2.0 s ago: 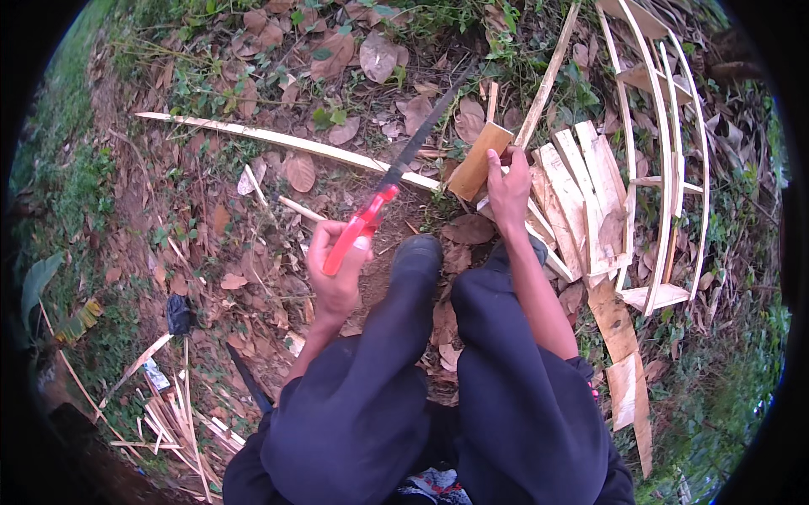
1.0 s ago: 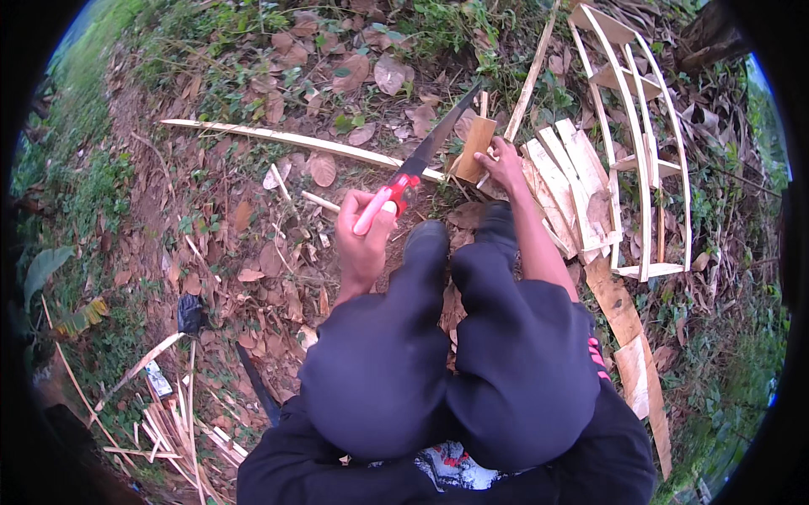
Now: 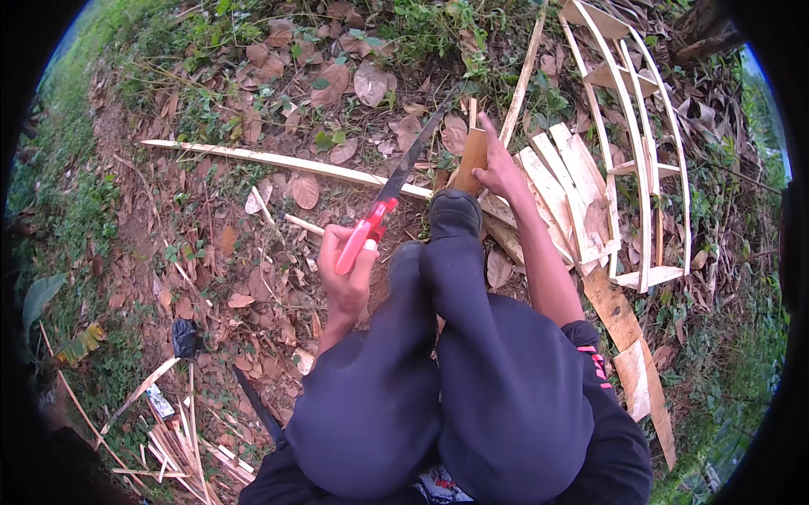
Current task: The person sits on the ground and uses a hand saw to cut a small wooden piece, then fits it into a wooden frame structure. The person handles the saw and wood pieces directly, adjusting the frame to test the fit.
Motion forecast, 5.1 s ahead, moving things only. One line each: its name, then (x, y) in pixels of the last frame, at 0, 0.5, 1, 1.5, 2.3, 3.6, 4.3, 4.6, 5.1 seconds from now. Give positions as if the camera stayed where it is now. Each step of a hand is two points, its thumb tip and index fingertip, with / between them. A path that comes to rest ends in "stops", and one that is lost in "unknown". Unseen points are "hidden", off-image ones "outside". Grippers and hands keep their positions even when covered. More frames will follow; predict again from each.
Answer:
red-handled hand saw: (394, 186) (392, 190) (404, 169) (431, 178) (449, 188) (441, 161) (448, 173) (385, 142) (252, 176)
small brown rectangular wood piece: (473, 162) (471, 165) (469, 163) (469, 163) (476, 163) (478, 166) (496, 167) (499, 155) (509, 141)
left hand: (370, 242)/(357, 237) (362, 247)/(354, 244) (383, 217)/(375, 216) (418, 221)/(405, 218) (446, 225)/(428, 223) (384, 193)/(366, 189) (405, 223)/(400, 209) (338, 191)/(327, 183) (264, 386)/(252, 385)
right hand: (473, 166)/(482, 122) (476, 157)/(485, 136) (472, 156)/(483, 137) (485, 157)/(489, 153) (492, 151)/(493, 143) (493, 148)/(497, 149) (506, 149)/(507, 149) (522, 141)/(520, 139) (532, 136)/(532, 131)

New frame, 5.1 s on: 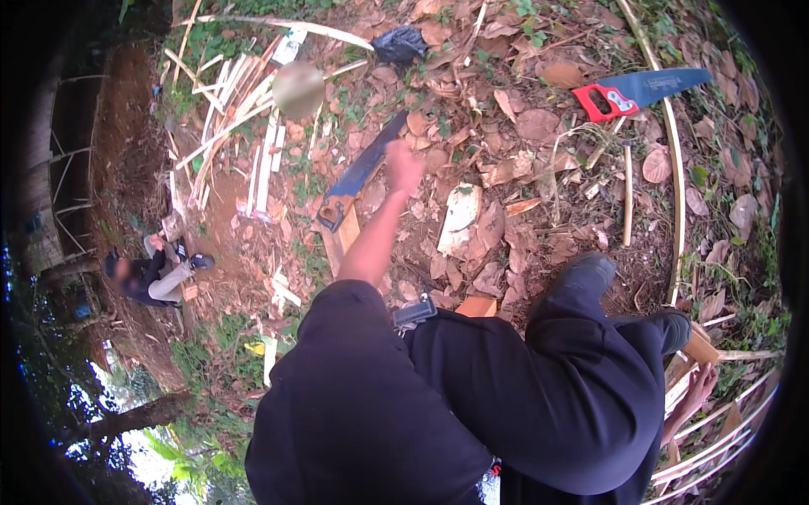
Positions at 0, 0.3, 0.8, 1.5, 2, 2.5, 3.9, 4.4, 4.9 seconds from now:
hand saw with wooden handle and black grip: (356, 174) (361, 172) (365, 178) (405, 111) (778, 280) (710, 365) (702, 393) stops
small brown rectangular wood piece: (699, 343) (703, 358) (691, 363) (695, 325) (697, 317) (696, 329) stops
left hand: (413, 157)/(408, 143) (350, 229)/(336, 208) (356, 234)/(347, 212) (321, 117)/(322, 127) (696, 331)/(674, 334) (657, 368)/(649, 359) (650, 396)/(653, 383) (646, 392)/(649, 380) (649, 397)/(649, 386)
right hand: (704, 366)/(706, 363) (699, 380)/(704, 377) (686, 374)/(690, 374) (705, 339)/(708, 338) (706, 330)/(709, 330) (705, 340)/(702, 339) (707, 345)/(703, 341) stops

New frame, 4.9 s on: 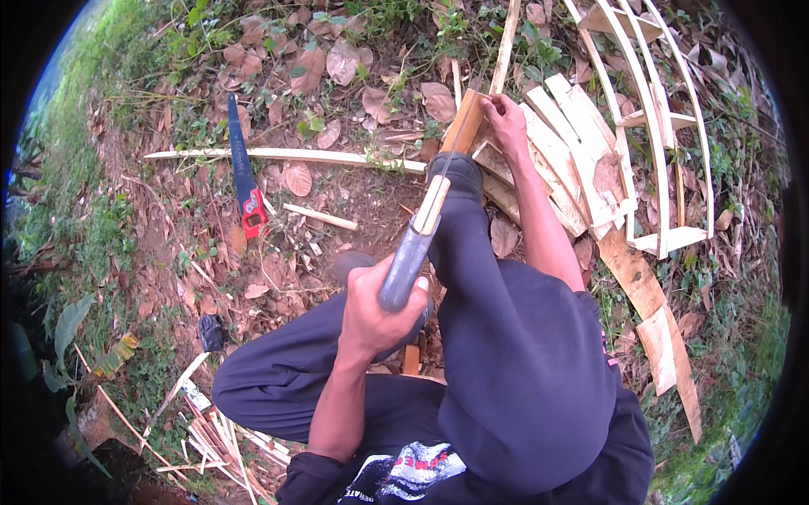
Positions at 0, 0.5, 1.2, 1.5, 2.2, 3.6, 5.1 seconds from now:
hand saw with wooden handle and black grip: (439, 184) (438, 160) (435, 171) (437, 175) (432, 185) (467, 116) (437, 179)
left hand: (426, 281)/(415, 280) (424, 264)/(414, 260) (421, 273)/(414, 266) (420, 275)/(408, 276) (417, 286)/(403, 290) (451, 210)/(438, 216) (433, 268)/(425, 274)

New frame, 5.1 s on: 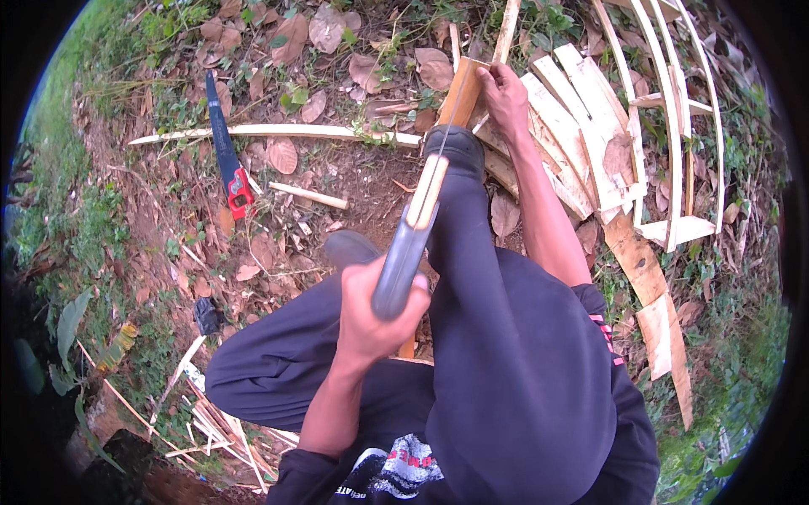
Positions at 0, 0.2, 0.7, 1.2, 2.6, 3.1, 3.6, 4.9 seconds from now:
hand saw with wooden handle and black grip: (436, 167) (441, 138) (400, 149) (368, 197) (201, 235) (285, 163) (305, 160) (305, 160)
small brown rectangular wood piece: (461, 93) (452, 92) (425, 105) (424, 110) (480, 133) (480, 133) (480, 139) (265, 249)
left hand: (429, 265)/(420, 270) (435, 250)/(429, 249) (434, 252)/(430, 250) (419, 271)/(411, 270) (244, 320)/(252, 322) (342, 207)/(334, 211) (464, 133)/(437, 113) (312, 151)/(309, 147)
right hand: (482, 71)/(487, 71) (487, 68)/(489, 71) (491, 68)/(494, 71) (490, 66)/(493, 72) (495, 147)/(516, 113) (530, 148)/(546, 125) (514, 176)/(528, 140) (496, 152)/(514, 120)

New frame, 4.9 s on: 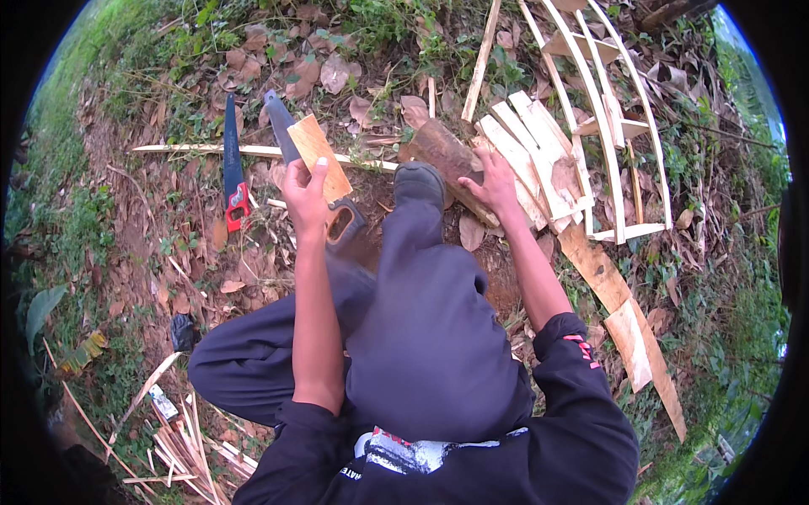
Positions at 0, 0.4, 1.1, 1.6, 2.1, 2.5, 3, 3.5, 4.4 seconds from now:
hand saw with wooden handle and black grip: (307, 170) (307, 170) (307, 170) (307, 170) (307, 170) (307, 170) (299, 167) (381, 146) (408, 160)
small brown rectangular wood piece: (320, 158) (295, 181) (386, 148) (429, 128) (425, 116) (422, 129) stops
left hand: (320, 158)/(317, 157) (299, 169)/(296, 164) (391, 139)/(387, 135) (433, 138)/(418, 127) (427, 138)/(418, 122) (370, 235)/(356, 226) (327, 227)/(322, 224) (366, 226)/(361, 232) (397, 245)/(376, 250)
right hand: (461, 178)/(475, 152) (462, 176)/(473, 149) (485, 152)/(478, 150) (452, 113)/(451, 116) (443, 114)/(447, 126) stops

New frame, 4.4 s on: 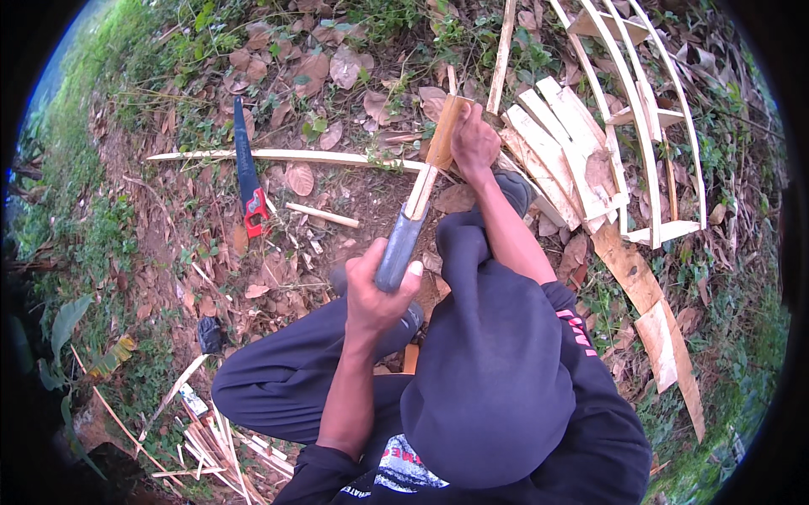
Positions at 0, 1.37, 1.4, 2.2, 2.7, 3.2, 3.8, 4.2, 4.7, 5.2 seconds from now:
hand saw with wooden handle and black grip: (426, 174) (436, 164) (436, 166) (368, 166) (416, 171) (454, 173) (444, 172) (468, 181) (479, 182) (490, 181)
small brown rectangular wood piece: (447, 131) (451, 132) (450, 133) (460, 132) (471, 135) (480, 135) stops
left hand: (418, 265)/(396, 270) (428, 264)/(407, 267) (431, 264)/(409, 266) (371, 271)/(363, 268) (401, 266)/(393, 263) (433, 266)/(422, 266) (421, 265)/(413, 266) (439, 272)/(428, 273) (450, 266)/(438, 264) (471, 255)/(460, 248)
right hand: (463, 104)/(470, 119) (463, 108)/(472, 122) (462, 108)/(471, 122) (474, 98)/(473, 94) (481, 112)/(480, 106) (498, 114)/(501, 115) (491, 121)/(495, 119) (504, 118)/(502, 115) (501, 111)/(499, 113) (499, 110)/(498, 112)

